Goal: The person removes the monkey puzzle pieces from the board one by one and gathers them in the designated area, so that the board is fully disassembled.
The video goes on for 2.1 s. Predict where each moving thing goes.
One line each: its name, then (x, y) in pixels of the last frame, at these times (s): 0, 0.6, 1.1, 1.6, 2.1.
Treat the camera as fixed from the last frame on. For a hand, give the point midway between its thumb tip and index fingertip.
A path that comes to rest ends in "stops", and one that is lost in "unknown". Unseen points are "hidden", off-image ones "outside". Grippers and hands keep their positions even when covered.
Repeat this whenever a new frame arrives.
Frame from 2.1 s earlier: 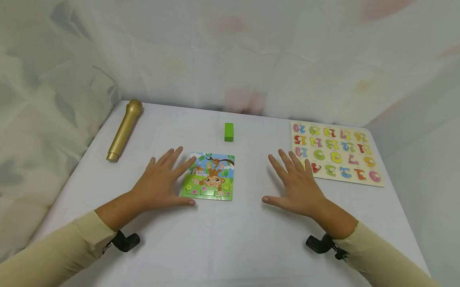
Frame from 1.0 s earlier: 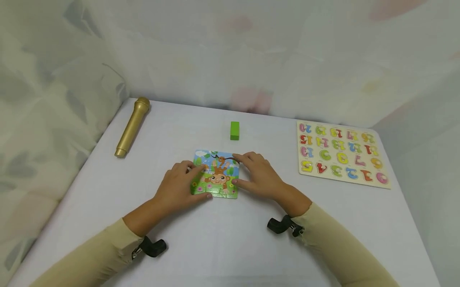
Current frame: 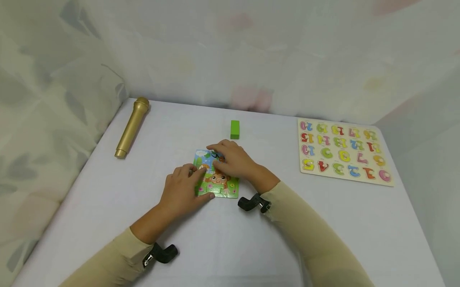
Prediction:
right hand: (205, 155) (201, 153) (200, 154) (195, 160) (196, 158)

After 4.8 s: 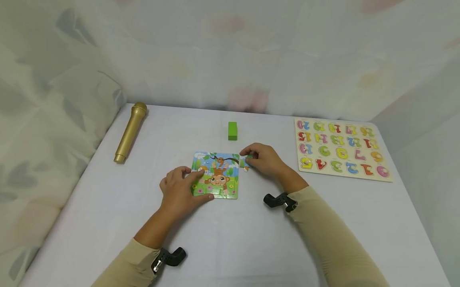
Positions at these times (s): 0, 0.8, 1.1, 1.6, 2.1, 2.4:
right hand: (239, 157) (240, 158) (240, 158) (239, 154) (231, 148) (220, 150)

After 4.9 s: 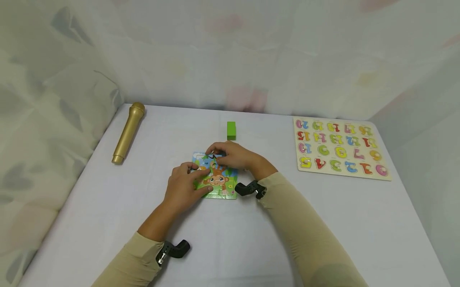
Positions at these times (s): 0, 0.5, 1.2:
blue jigsaw piece with monkey tail: (213, 159) (213, 159) (225, 157)
right hand: (205, 158) (206, 155) (219, 152)

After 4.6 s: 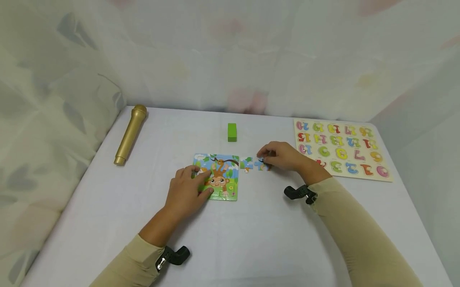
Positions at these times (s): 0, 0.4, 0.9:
left hand: (205, 181) (210, 180) (218, 182)
right hand: (256, 158) (249, 156) (238, 156)

